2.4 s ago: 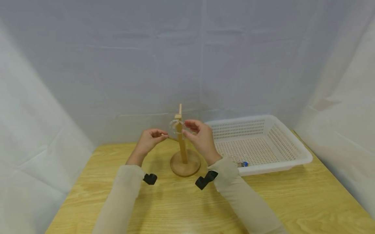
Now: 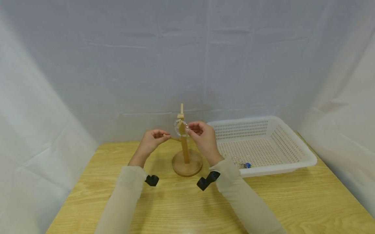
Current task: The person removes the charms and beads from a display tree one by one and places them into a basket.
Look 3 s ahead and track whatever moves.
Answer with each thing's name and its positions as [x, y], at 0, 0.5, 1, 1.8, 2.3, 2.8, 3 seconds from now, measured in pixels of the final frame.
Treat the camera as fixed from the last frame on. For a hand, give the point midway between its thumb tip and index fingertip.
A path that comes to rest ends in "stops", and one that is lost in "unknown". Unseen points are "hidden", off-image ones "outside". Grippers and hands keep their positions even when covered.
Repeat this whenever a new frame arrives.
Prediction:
pale bead bracelet: [182, 128] [181, 128] [180, 128] [179, 130] [183, 134] [197, 134] [204, 132]
right hand: [181, 127] [181, 126] [181, 127] [180, 129] [185, 133] [199, 134] [206, 132]

